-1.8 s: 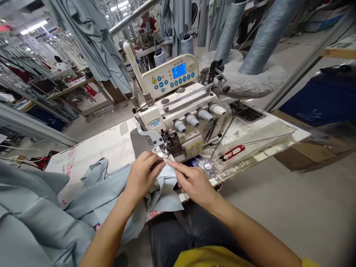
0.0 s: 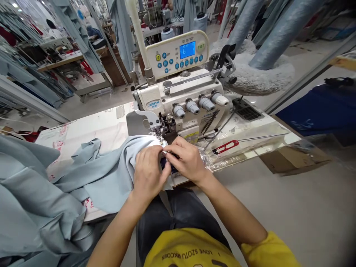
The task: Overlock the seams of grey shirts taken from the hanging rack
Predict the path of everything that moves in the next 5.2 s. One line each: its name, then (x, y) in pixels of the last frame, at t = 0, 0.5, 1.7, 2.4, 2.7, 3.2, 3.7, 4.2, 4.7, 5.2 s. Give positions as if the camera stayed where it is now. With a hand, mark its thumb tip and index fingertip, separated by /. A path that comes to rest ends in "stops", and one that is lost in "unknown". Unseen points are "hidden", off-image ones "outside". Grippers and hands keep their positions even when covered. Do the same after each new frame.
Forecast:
grey shirt: (106, 172) (103, 167) (95, 168) (107, 179) (98, 185) (69, 207) hidden (109, 180) (116, 176) (98, 182)
left hand: (166, 160)/(165, 148) (152, 164)/(160, 152) (143, 133)/(148, 131) (176, 174)/(178, 168) (172, 169)/(169, 159) (41, 115)/(40, 126) unknown
right hand: (167, 151)/(163, 151) (172, 155)/(167, 156) (122, 183)/(138, 192) (177, 152)/(174, 163) (174, 161)/(172, 172) (44, 149)/(70, 164) unknown

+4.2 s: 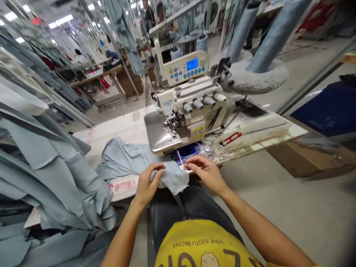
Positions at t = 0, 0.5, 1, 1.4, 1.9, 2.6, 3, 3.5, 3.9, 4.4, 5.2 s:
grey shirt: (136, 162) (139, 163) (130, 161) (122, 159) (131, 152) (134, 147) (136, 148) (138, 148) (136, 148) (136, 147) (135, 143)
left hand: (160, 167)/(162, 163) (163, 187)/(167, 182) (165, 176)/(166, 172) (157, 142)/(158, 145) (172, 136)/(170, 139) (169, 133)/(164, 131) (172, 138)/(173, 136) (180, 142)/(174, 137) (172, 142)/(175, 140) (169, 144)/(174, 138) (167, 142)/(172, 136)
right hand: (186, 166)/(184, 166) (182, 193)/(180, 185) (168, 172)/(165, 171) (161, 148)/(162, 151) (178, 146)/(173, 142) (179, 141)/(179, 137) (179, 143)/(177, 141) (179, 136)/(179, 137) (181, 137)/(180, 139) (183, 137)/(181, 140) (182, 133)/(181, 135)

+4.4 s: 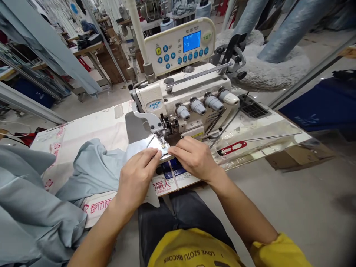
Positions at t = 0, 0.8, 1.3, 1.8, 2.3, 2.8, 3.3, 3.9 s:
grey shirt: (103, 171) (103, 165) (95, 168) (88, 177) (108, 181) (105, 209) (53, 180) (54, 209)
left hand: (155, 161)/(162, 152) (152, 157)/(159, 146) (147, 141)/(150, 140) (132, 150)/(132, 142) (185, 174)/(178, 165) (73, 181)/(90, 172) (35, 161)/(40, 153) (30, 191)/(45, 172)
right hand: (173, 150)/(171, 152) (172, 145)/(171, 146) (179, 166)/(174, 163) (158, 186)/(154, 182) (190, 160)/(186, 163) (134, 171)/(150, 180) (50, 132)/(48, 134) (23, 194)/(59, 183)

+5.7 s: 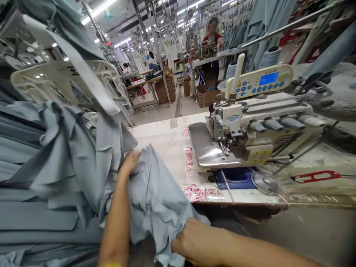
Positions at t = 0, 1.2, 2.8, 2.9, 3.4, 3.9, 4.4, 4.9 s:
grey shirt: (156, 200) (165, 218) (128, 93) stops
grey shirt: hidden hidden outside outside (122, 168) (118, 168) (129, 177) (105, 174)
cream plastic clip hanger: hidden hidden hidden hidden (47, 74) (64, 73) (76, 74) (76, 74)
left hand: (141, 155)/(138, 156) (165, 159)/(161, 143) outside outside (60, 136)/(58, 133) (60, 121)/(89, 127) (79, 183)/(75, 178) unknown

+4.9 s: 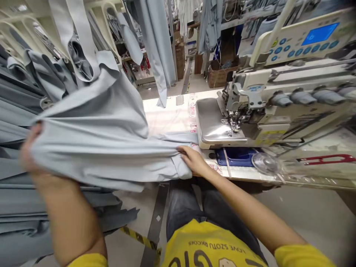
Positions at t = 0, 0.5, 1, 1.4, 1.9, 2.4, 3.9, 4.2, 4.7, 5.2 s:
grey shirt: (108, 141) (113, 152) (134, 135) (165, 110) (151, 118) (150, 116) (174, 116) (177, 117) (176, 115) (186, 118)
right hand: (179, 159)/(173, 152) (180, 157)/(178, 156) (198, 143)/(198, 147) (244, 124)/(240, 129) (223, 137)/(219, 139) (224, 145)/(219, 145) (247, 139)/(237, 134) (248, 140)/(238, 131) (247, 134)/(247, 132) (249, 137)/(241, 136)

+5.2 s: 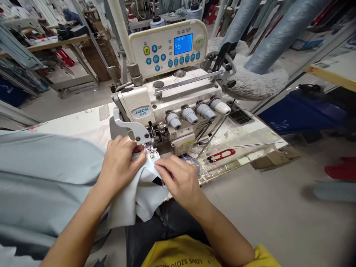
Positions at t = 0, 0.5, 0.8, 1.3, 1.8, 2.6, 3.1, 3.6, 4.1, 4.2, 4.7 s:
grey shirt: (61, 178) (33, 194) (28, 204) (4, 204) (17, 195) outside outside outside outside outside outside
left hand: (143, 150)/(140, 153) (150, 179)/(152, 166) (138, 164)/(145, 155) (141, 184)/(151, 167) (137, 173)/(147, 155) (133, 138)/(135, 138) (154, 191)/(159, 182) (139, 198)/(140, 184) (1, 172)/(13, 182) outside (99, 181)/(113, 166)
right hand: (160, 167)/(155, 165) (156, 167)/(155, 167) (153, 155)/(154, 156) (163, 173)/(159, 173) (159, 158)/(159, 161) (117, 197)/(134, 206) (157, 177)/(154, 187) (129, 211)/(145, 205) (22, 201)/(49, 191) (11, 150)/(19, 155) (131, 192)/(128, 185)

